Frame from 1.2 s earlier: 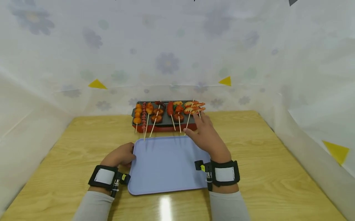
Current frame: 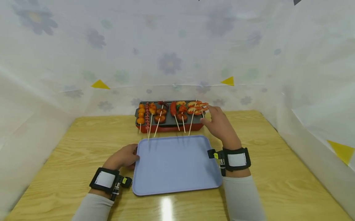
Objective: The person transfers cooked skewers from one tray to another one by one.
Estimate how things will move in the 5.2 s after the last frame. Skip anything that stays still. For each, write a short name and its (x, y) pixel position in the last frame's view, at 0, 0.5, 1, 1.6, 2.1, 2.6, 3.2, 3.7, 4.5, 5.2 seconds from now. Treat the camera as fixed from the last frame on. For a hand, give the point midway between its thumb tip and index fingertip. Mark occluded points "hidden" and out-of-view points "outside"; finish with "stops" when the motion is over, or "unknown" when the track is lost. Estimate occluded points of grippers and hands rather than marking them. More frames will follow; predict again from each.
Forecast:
shrimp skewer: (201, 109) (201, 109) (201, 109) (201, 109) (201, 109) (202, 110) (202, 109) (203, 109) (208, 108) (211, 106)
right hand: (206, 112) (208, 117) (209, 116) (210, 116) (208, 120) (207, 122) (207, 125) (207, 127) (210, 131) (211, 128)

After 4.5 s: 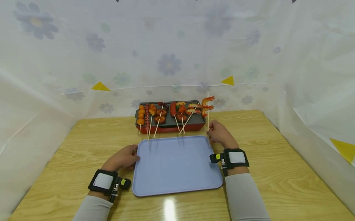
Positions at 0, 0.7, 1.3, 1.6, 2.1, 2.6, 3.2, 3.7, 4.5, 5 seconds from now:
shrimp skewer: (207, 108) (210, 106) (212, 107) (212, 108) (211, 110) (211, 115) (204, 121) (205, 123) (203, 134) (201, 141)
right hand: (210, 130) (211, 128) (212, 125) (212, 126) (213, 133) (215, 139) (212, 145) (211, 144) (213, 156) (212, 162)

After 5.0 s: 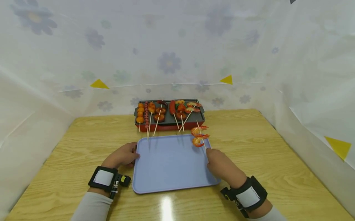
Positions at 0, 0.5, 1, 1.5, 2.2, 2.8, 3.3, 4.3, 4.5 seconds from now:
shrimp skewer: (201, 139) (201, 143) (201, 145) (198, 145) stops
right hand: (211, 160) (210, 160) (209, 162) (200, 152) (198, 146) (201, 129) (193, 119) (186, 122) (186, 122)

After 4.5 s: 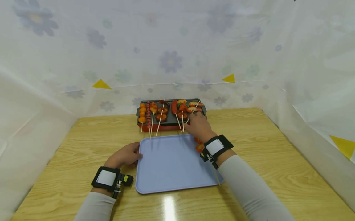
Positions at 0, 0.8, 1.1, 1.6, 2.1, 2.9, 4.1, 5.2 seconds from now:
shrimp skewer: (195, 107) (196, 108) (197, 109) (198, 109) (199, 109) (199, 108) (200, 105) (203, 107)
right hand: (188, 122) (199, 120) (201, 121) (203, 125) stops

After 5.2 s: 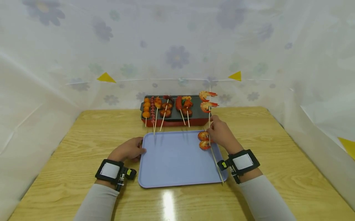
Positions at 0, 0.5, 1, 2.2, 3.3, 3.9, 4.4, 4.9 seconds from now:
shrimp skewer: (208, 104) (208, 105) (210, 108) (210, 116) (206, 124) (202, 128) (202, 130) (202, 132)
right hand: (210, 124) (211, 127) (212, 128) (216, 137) (215, 147) (213, 150) (212, 152) (210, 153)

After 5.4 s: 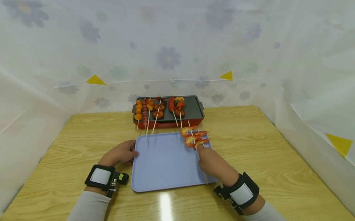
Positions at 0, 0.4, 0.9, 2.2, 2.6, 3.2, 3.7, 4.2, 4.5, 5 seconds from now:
right hand: (201, 155) (200, 155) (200, 159) (194, 139) (192, 135) (187, 115) (183, 117) (182, 118) (181, 118) (181, 121)

